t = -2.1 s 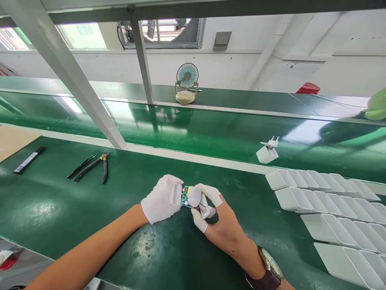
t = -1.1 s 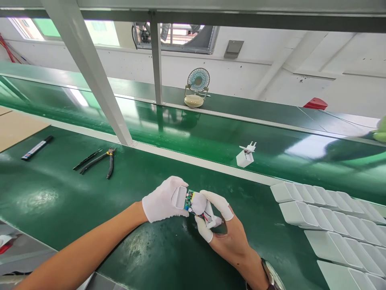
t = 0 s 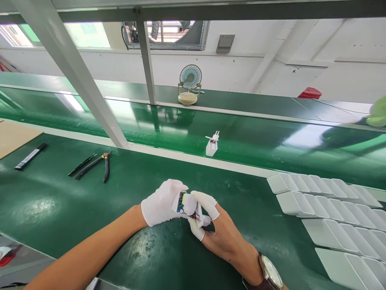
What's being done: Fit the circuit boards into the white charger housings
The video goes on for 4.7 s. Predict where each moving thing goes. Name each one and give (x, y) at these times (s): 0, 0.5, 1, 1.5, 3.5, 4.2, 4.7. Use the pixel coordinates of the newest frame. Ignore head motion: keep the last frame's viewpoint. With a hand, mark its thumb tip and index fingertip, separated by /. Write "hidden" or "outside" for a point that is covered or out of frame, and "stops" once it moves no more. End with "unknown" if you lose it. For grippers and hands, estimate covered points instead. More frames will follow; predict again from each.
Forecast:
left hand: (194, 216)/(188, 187) (192, 210)/(187, 189) (190, 208)/(187, 189) (191, 205)/(189, 190) unknown

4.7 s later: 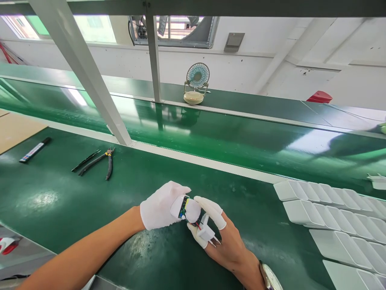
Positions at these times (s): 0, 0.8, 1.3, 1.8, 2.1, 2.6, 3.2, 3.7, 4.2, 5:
circuit board with white plug cap: (191, 210) (192, 212) (193, 212) (192, 211) (193, 212) (192, 212) (193, 213) (193, 213) (188, 216) (184, 197)
right hand: (196, 222)/(197, 200) (197, 223)/(196, 200) (199, 223)/(198, 201) (197, 224)/(198, 203) (198, 223)/(198, 202) (198, 226)/(198, 204) (199, 225)/(200, 203) (198, 225)/(198, 202) (193, 219)/(195, 198) (194, 211)/(188, 202)

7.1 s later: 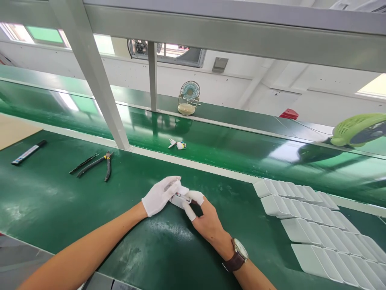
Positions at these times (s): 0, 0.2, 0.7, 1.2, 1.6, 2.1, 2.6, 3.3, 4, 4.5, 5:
white charger housing: (179, 200) (186, 195) (186, 196) (184, 198) (182, 137) (176, 137) stops
circuit board with white plug cap: (182, 193) (187, 182) (186, 189) (185, 196) (181, 134) (174, 131) stops
circuit board with white plug cap: (179, 145) (179, 145) (179, 145) (179, 145) (179, 145) (155, 139) (237, 222) (231, 222) (225, 222) (201, 203) (193, 195)
white charger housing: (261, 188) (261, 188) (261, 188) (261, 188) (261, 188) (261, 188) (261, 188) (264, 190) (175, 173) (173, 184) (174, 195)
left hand: (179, 186)/(181, 178) (187, 209)/(186, 182) (187, 207)/(189, 188) (183, 195)/(178, 190) (172, 142)/(168, 138) (153, 141)/(149, 138) (213, 200)/(210, 182) (281, 213)/(272, 213) (178, 176)/(177, 178) (174, 196)/(176, 171) (172, 201)/(180, 180)
right hand: (186, 202)/(184, 191) (195, 192)/(187, 186) (194, 192)/(181, 193) (190, 200)/(191, 185) (194, 203)/(189, 190) (197, 203)/(189, 194) (173, 227)/(173, 222) (192, 216)/(180, 208) (210, 202)/(198, 185) (200, 212)/(195, 191) (201, 206)/(195, 187)

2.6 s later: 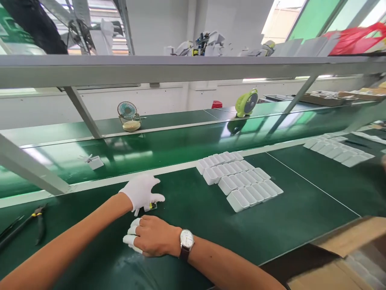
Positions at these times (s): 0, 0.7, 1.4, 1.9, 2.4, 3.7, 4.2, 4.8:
circuit board with white plug cap: (150, 205) (141, 210) (133, 215) (125, 205) (119, 201) (116, 207) (119, 206) (120, 207)
white charger housing: (201, 167) (202, 168) (127, 190) (132, 202) (135, 212) (136, 217) stops
left hand: (161, 197)/(159, 183) (209, 180)/(207, 183) (122, 193)/(123, 195) (129, 213)/(126, 188) (129, 219)/(130, 195) (136, 220)/(133, 199) stops
right hand: (133, 244)/(134, 239) (145, 222)/(132, 221) (161, 200)/(147, 191) (155, 214)/(146, 197) (151, 208)/(140, 195) (141, 217)/(131, 204) stops

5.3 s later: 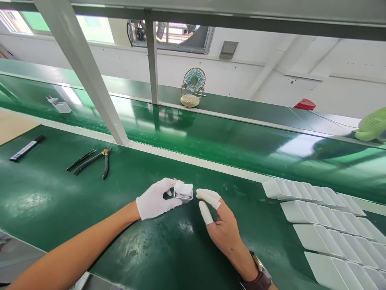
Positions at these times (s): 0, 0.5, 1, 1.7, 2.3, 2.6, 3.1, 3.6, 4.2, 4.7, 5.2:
circuit board with white plug cap: (183, 189) (147, 209) (150, 214) (171, 201) (222, 203) (210, 200) (192, 195) (193, 198) (167, 129) (187, 136) (187, 136)
white charger housing: (182, 194) (156, 213) (156, 214) (171, 208) (203, 210) (198, 219) (184, 207) (187, 198) (166, 135) (183, 141) (183, 141)
white charger housing: (271, 188) (271, 188) (271, 188) (271, 188) (271, 188) (271, 188) (271, 188) (271, 188) (271, 188) (271, 188) (251, 179)
left hand: (178, 198)/(181, 187) (181, 196)/(182, 178) (175, 187)/(177, 173) (170, 180)/(174, 180) (182, 200)/(181, 179) (187, 202)/(188, 185) (183, 205)/(185, 181) (178, 185)/(174, 178) (167, 140)/(165, 136) (253, 203)/(260, 195) (258, 196)/(264, 193)
right hand: (204, 203)/(196, 192) (187, 206)/(178, 194) (184, 203)/(173, 194) (186, 202)/(177, 191) (194, 194)/(189, 184) (194, 192)/(185, 187) (192, 194)/(187, 184) (191, 200)/(186, 187) (186, 203)/(180, 198) (184, 211)/(184, 204) (183, 210)/(184, 204)

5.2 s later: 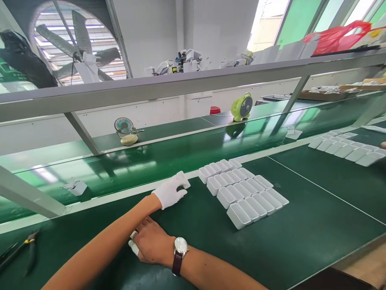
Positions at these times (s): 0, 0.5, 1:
white charger housing: (183, 180) (136, 203) (142, 200)
left hand: (183, 191)/(187, 187) (130, 209)/(132, 207) (139, 204)/(139, 192)
right hand: (133, 245)/(133, 238) (132, 241)/(129, 237) (133, 251)/(125, 246)

